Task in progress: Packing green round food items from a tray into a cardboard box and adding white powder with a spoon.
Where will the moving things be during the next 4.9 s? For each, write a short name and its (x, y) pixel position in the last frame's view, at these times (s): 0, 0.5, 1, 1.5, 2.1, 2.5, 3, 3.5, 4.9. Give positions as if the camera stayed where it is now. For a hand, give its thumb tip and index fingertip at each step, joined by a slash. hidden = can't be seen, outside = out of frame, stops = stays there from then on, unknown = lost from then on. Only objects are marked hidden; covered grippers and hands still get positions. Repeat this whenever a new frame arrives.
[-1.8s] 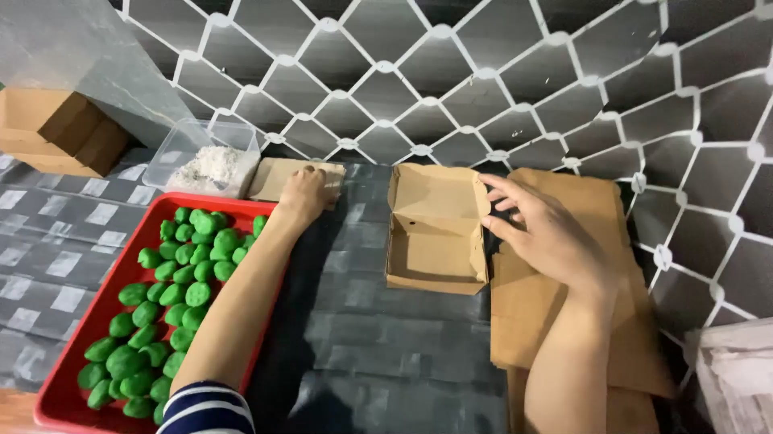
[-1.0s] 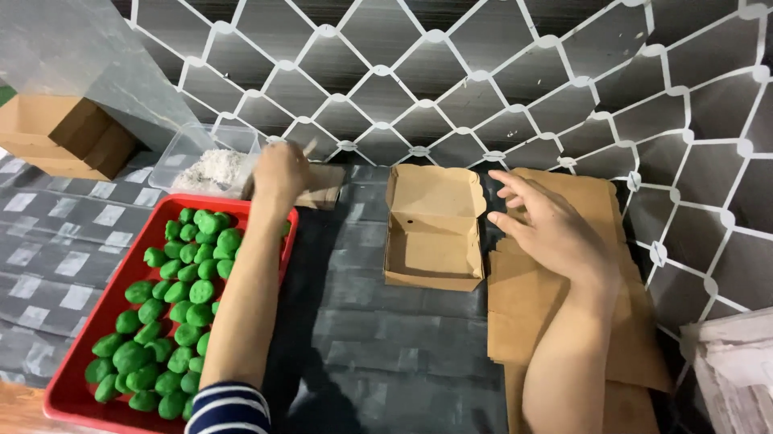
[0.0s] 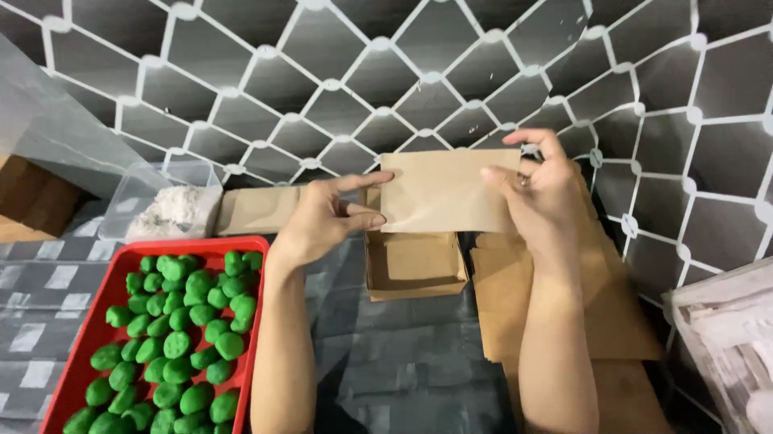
brown paper liner sheet: (447, 190) (421, 250) (416, 254) (433, 231) (410, 254) (411, 258) (410, 259) (403, 262) (403, 267)
left hand: (383, 225)/(389, 178) (357, 228)/(346, 205) (371, 247)/(363, 225) (398, 208)/(385, 199) (374, 228)/(375, 213) (371, 235)/(369, 228) (369, 233)/(367, 221) (375, 249)/(366, 233) (365, 258)/(367, 243)
right hand: (488, 176)/(509, 146) (447, 220)/(432, 211) (435, 231)/(426, 230) (486, 209)/(464, 203) (435, 230)/(423, 218) (439, 235)/(422, 227) (434, 225)/(425, 223) (391, 280)/(387, 268) (409, 270)/(409, 260)

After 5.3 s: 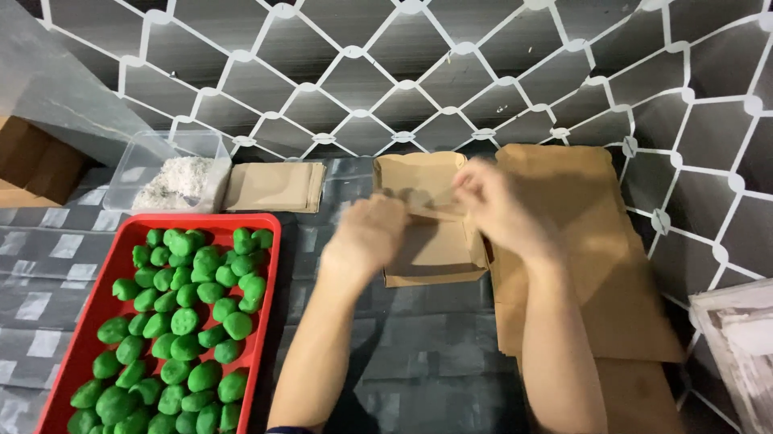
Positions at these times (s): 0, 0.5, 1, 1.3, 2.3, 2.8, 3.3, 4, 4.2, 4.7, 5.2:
brown paper liner sheet: (432, 247) (429, 242) (431, 240) (429, 241) (427, 235) (434, 247) (434, 242) (415, 248) (430, 253) stops
green round food ball: (207, 259) (207, 259) (207, 259) (207, 259) (207, 259) (207, 259) (207, 259) (207, 259) (207, 259) (232, 253) (269, 244)
left hand: (387, 223)/(390, 227) (477, 323)/(453, 284) (474, 323)/(458, 281) (491, 308)/(452, 246) (508, 315)/(466, 247) (465, 242)/(445, 239) (376, 202)/(371, 200) (381, 217)/(368, 222) (388, 207)/(371, 185) (208, 244)/(204, 223) (284, 267)/(287, 227)
right hand: (458, 193)/(451, 192) (468, 224)/(480, 221) (470, 224)/(479, 222) (471, 218)/(492, 225) (492, 235)/(481, 237) (494, 240)/(482, 237) (456, 214)/(442, 217) (410, 257)/(411, 250) (408, 245)/(406, 231) (469, 238)/(460, 194) (449, 258)/(429, 201)

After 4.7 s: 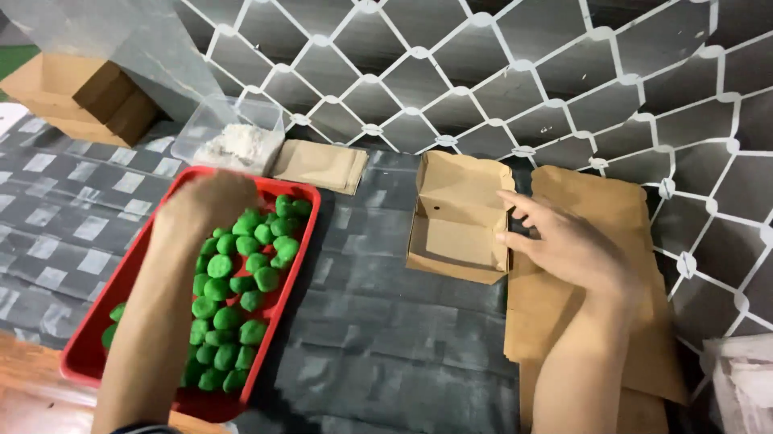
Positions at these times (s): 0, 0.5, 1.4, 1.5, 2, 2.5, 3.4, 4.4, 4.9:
green round food ball: (281, 212) (321, 204) (500, 158) (498, 157) (497, 152) (483, 169) (444, 196) (429, 228) (429, 224)
left hand: (257, 204)/(255, 185) (330, 228)/(339, 194) (498, 149)/(501, 140) (491, 141)/(493, 135) (502, 163)/(495, 159) (420, 122)/(431, 145) (293, 85)/(289, 92) (411, 172)/(422, 173) (420, 173)/(427, 171)
right hand: (501, 235)/(498, 195) (481, 248)/(469, 195) (485, 179)/(506, 131) (485, 175)/(503, 130) (486, 178)/(501, 137) (466, 184)/(487, 155) (449, 203)/(435, 185) (443, 234)/(447, 234) (446, 231)/(448, 236)

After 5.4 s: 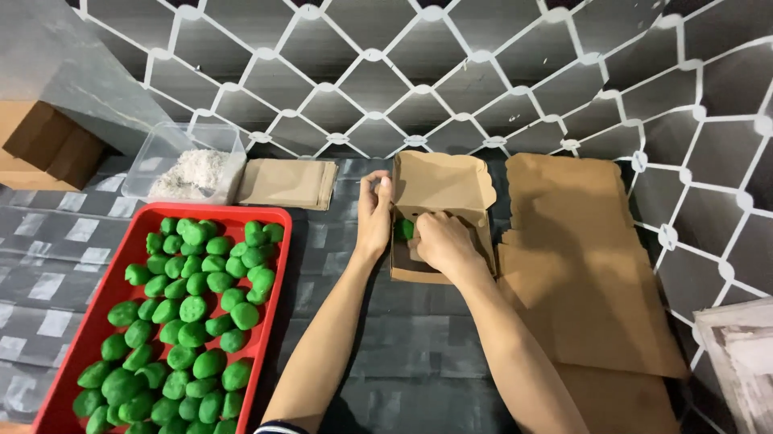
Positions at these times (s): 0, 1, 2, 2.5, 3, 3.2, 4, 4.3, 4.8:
green round food ball: (255, 231) (255, 231) (263, 221) (423, 205) (423, 240) stops
right hand: (424, 233)/(426, 244) (484, 221)/(486, 184) (263, 234)/(233, 207) (413, 216)/(406, 195) (423, 246)/(424, 241) (428, 253)/(430, 249) (435, 246)/(443, 247) (438, 246)/(439, 249) (406, 246)/(399, 240)

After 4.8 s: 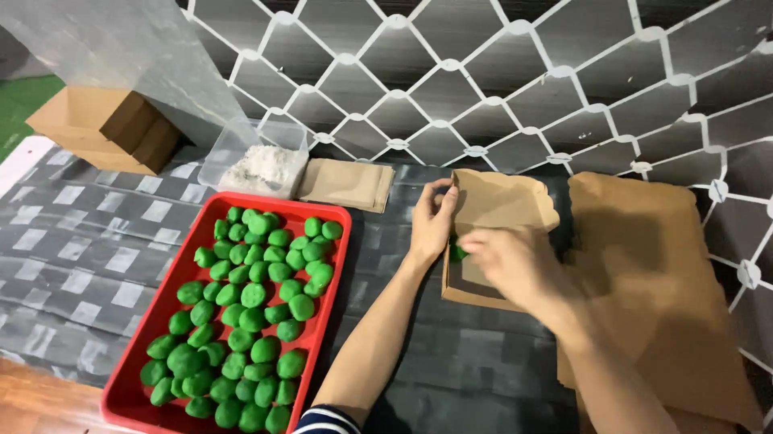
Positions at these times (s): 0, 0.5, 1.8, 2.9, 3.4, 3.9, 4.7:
green round food ball: (312, 252) (312, 252) (311, 247) (370, 229) (505, 199) (509, 247) (499, 256)
right hand: (475, 250)/(468, 243) (296, 253)/(302, 240) (303, 259)/(308, 237) (362, 246)/(355, 209) (499, 211)/(491, 173) (512, 268)/(504, 245) (502, 257)/(508, 257)

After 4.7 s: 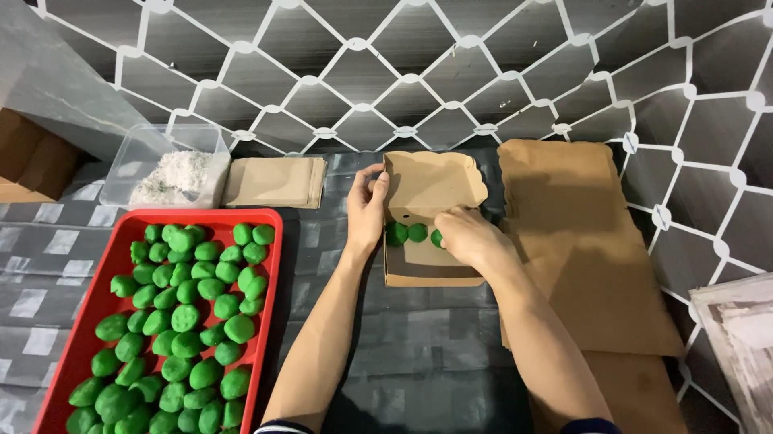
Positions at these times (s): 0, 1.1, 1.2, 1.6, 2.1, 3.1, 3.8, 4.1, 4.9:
right hand: (440, 239)/(447, 237) (463, 228)/(458, 237) (462, 228)/(456, 236) (463, 232)/(458, 242) (470, 228)/(467, 237) (455, 225)/(461, 237) (455, 225)/(460, 238) (451, 216)/(455, 234) (447, 175)/(448, 177)

